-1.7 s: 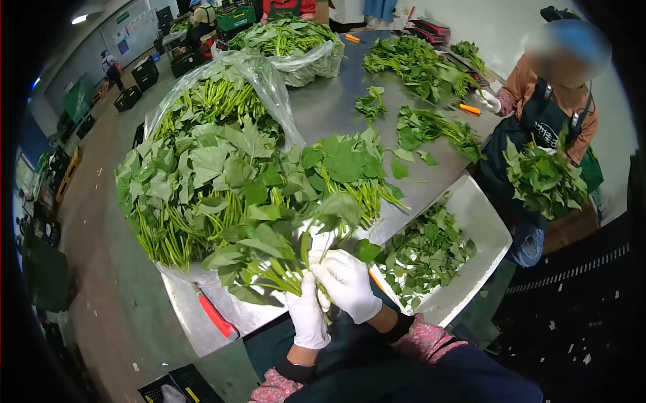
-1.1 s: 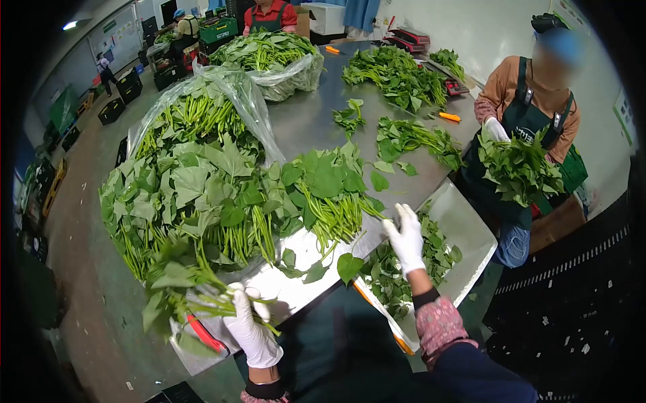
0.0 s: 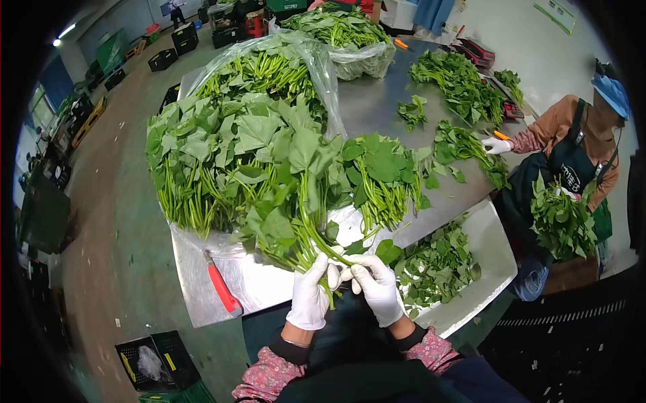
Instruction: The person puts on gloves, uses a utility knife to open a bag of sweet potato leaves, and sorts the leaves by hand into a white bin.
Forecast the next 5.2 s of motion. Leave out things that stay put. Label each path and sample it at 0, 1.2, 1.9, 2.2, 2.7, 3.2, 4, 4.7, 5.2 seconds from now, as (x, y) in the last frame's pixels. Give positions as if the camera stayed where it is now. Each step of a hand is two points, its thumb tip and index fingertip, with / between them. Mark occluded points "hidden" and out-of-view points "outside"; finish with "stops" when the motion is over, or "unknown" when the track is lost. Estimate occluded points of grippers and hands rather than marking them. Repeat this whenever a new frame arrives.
bunch of sweet potato leaves: (286, 240) (293, 240) (265, 239) (278, 242) (280, 253) (275, 250) (289, 244) stops
leafy sweet potato sprig: hidden hidden (415, 183) (426, 189) (380, 183) (498, 182) (390, 167) hidden hidden
left hand: (323, 254)/(330, 246) (335, 260)/(337, 254) (311, 258)/(309, 240) (329, 258)/(328, 253) (335, 263)/(334, 257) (329, 263)/(327, 258) (343, 269)/(344, 267) (339, 270)/(340, 269) (338, 270)/(338, 269)
right hand: (355, 269)/(348, 260) (364, 272)/(362, 267) (415, 209)/(425, 204) (448, 222)/(443, 218) (431, 232)/(430, 223) (497, 239)/(496, 231) (422, 204)/(419, 192) (363, 210)/(375, 211) (406, 230)/(400, 233)

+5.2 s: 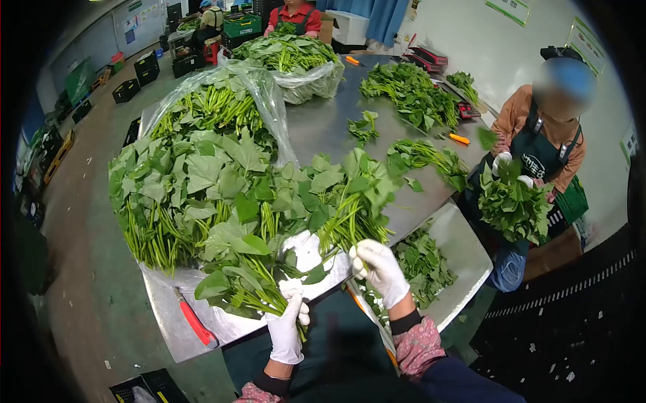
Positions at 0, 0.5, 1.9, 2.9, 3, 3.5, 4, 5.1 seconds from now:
bunch of sweet potato leaves: (246, 280) (246, 261) (222, 271) (200, 278) (167, 285) (198, 287) (225, 278) (202, 272)
leafy sweet potato sprig: (358, 201) (322, 225) (261, 262) hidden hidden hidden hidden hidden
sweet potato leaf: hidden hidden (330, 248) (443, 226) (468, 236) hidden hidden hidden
left hand: (297, 295)/(297, 294) (303, 277)/(303, 270) (272, 283)/(265, 275) (241, 284)/(242, 276) (218, 289)/(214, 270) (245, 291)/(250, 287) (282, 285)/(283, 279) (251, 286)/(252, 279)
right hand: (359, 249)/(354, 253) (336, 268)/(331, 268) (315, 283)/(308, 283) (454, 241)/(441, 239) (459, 244)/(442, 244) (331, 242)/(339, 241) (325, 270)/(329, 266) (418, 238)/(403, 233)

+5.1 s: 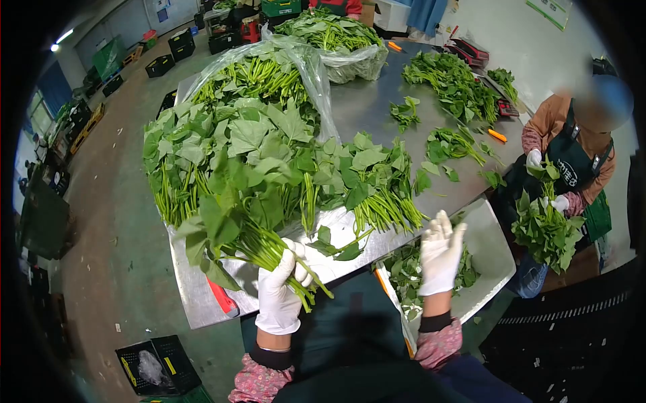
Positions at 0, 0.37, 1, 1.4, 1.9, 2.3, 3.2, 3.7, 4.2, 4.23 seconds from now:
bunch of sweet potato leaves: (237, 234) (174, 257) (250, 244) (262, 244) (261, 242) (279, 238) (224, 253) (268, 245) stops
leafy sweet potato sprig: hidden hidden (420, 173) (367, 202) (293, 233) hidden hidden hidden hidden hidden
leafy sweet potato sprig: hidden hidden hidden hidden hidden hidden (410, 198) (396, 171) (304, 230) (304, 232)
left hand: (288, 252)/(289, 246) (240, 255)/(237, 238) (286, 261)/(292, 254) (326, 263)/(325, 255) (314, 258)/(318, 256) (339, 269)/(335, 266) (282, 259)/(285, 253) (325, 260)/(321, 255) (326, 267)/(323, 262) (326, 268)/(324, 263)
right hand: (455, 224)/(441, 218) (415, 225)/(408, 222) (423, 205)/(417, 204) (367, 244)/(364, 242) (345, 259)/(345, 264) (368, 252)/(363, 244) (422, 223)/(427, 223) (401, 232)/(388, 236) (338, 273)/(334, 273) (338, 270)/(334, 269)

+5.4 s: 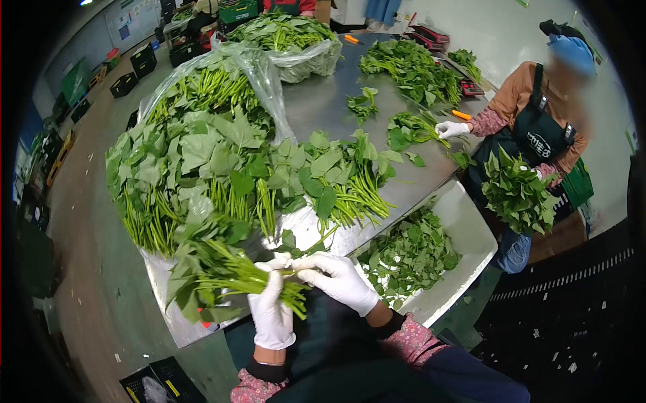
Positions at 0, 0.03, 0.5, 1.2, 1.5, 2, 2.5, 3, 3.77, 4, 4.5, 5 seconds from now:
bunch of sweet potato leaves: (220, 270) (212, 270) (226, 257) (231, 260) (231, 260) (222, 262) (219, 266) (220, 259) (208, 264) (220, 260) (223, 262) (215, 262)
leafy sweet potato sprig: hidden hidden hidden hidden (347, 189) (266, 212) (243, 241) (258, 224) hidden hidden hidden hidden
leafy sweet potato sprig: hidden hidden hidden hidden hidden hidden hidden hidden (365, 179) (381, 181) (366, 163) (372, 183)
left hand: (275, 270)/(273, 266) (270, 268)/(269, 264) (276, 272)/(272, 253) (281, 273)/(286, 274) (283, 275)/(279, 268) (283, 267)/(283, 265) (276, 270)/(278, 266) (281, 274)/(275, 262) (253, 274)/(248, 251) (258, 273)/(263, 249) (261, 273)/(264, 268) (263, 273)/(265, 269)
right hand: (308, 269)/(303, 257) (310, 266)/(306, 254) (375, 210)/(377, 205) (360, 214)/(358, 197) (362, 203)/(359, 205) (304, 269)/(295, 266) (301, 269)/(302, 272) (307, 261)/(300, 254) (375, 200)/(375, 202) (422, 211)/(417, 212) (379, 178)/(372, 172) (414, 208)/(411, 204)

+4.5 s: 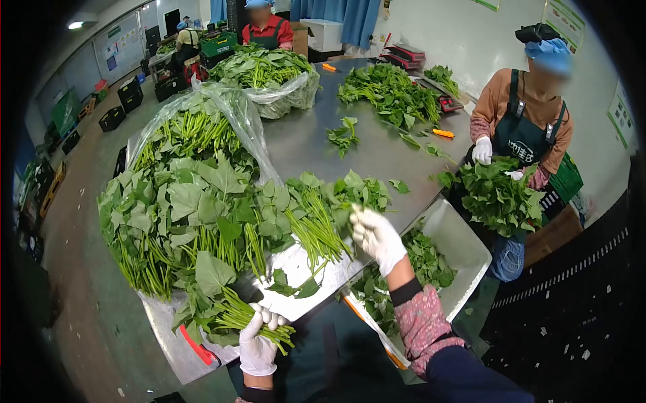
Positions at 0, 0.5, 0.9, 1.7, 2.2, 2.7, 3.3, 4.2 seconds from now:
bunch of sweet potato leaves: (218, 305) (211, 306) (197, 316) (201, 302) (199, 301) (178, 319) (206, 315) (186, 307)
leafy sweet potato sprig: (348, 199) (356, 217) (347, 206) (235, 274) hidden hidden hidden hidden
leafy sweet potato sprig: hidden hidden hidden hidden hidden hidden (346, 222) (224, 248)
left hand: (256, 314)/(258, 309) (258, 314)/(259, 310) (255, 316)/(251, 314) (255, 314)/(252, 308) (263, 317)/(263, 316) (232, 310)/(236, 305) (244, 314)/(247, 309) (247, 310)/(241, 307)
right hand: (362, 213)/(355, 208) (400, 237)/(397, 233) (371, 229)/(373, 224) (266, 325)/(273, 323) (290, 306)/(291, 306) (380, 255)/(383, 247) (365, 231)/(363, 234) (279, 320)/(272, 313)

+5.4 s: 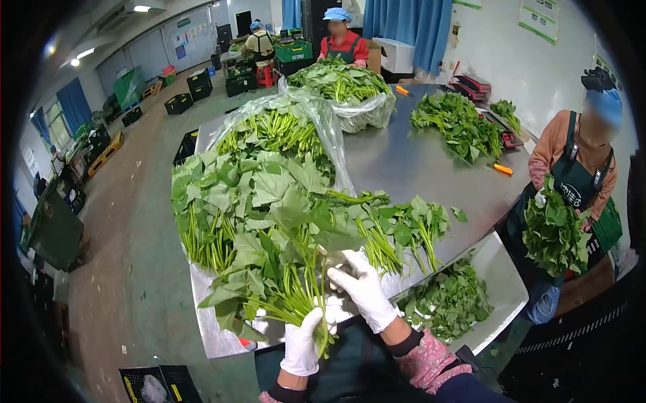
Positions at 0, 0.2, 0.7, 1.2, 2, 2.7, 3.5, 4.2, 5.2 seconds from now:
bunch of sweet potato leaves: (273, 282) (283, 279) (280, 275) (284, 284) (296, 281) (276, 290) (264, 292) (263, 280) (247, 294)
leafy sweet potato sprig: hidden hidden hidden hidden hidden (425, 232) (306, 226) (290, 241) hidden
left hand: (319, 310)/(322, 303) (324, 313)/(329, 305) (321, 306)/(322, 301) (333, 311)/(336, 309) (335, 306)/(335, 304) (318, 295)/(316, 291) (323, 295)/(319, 290) (314, 299)/(316, 294) (289, 303)/(289, 291)
right hand: (331, 275)/(328, 254) (333, 274)/(329, 259) (447, 267)/(442, 262) (339, 283)/(345, 272) (359, 297)/(357, 286) (434, 264)/(441, 258) (346, 293)/(348, 287) (406, 279)/(398, 264) (356, 210)/(356, 197)

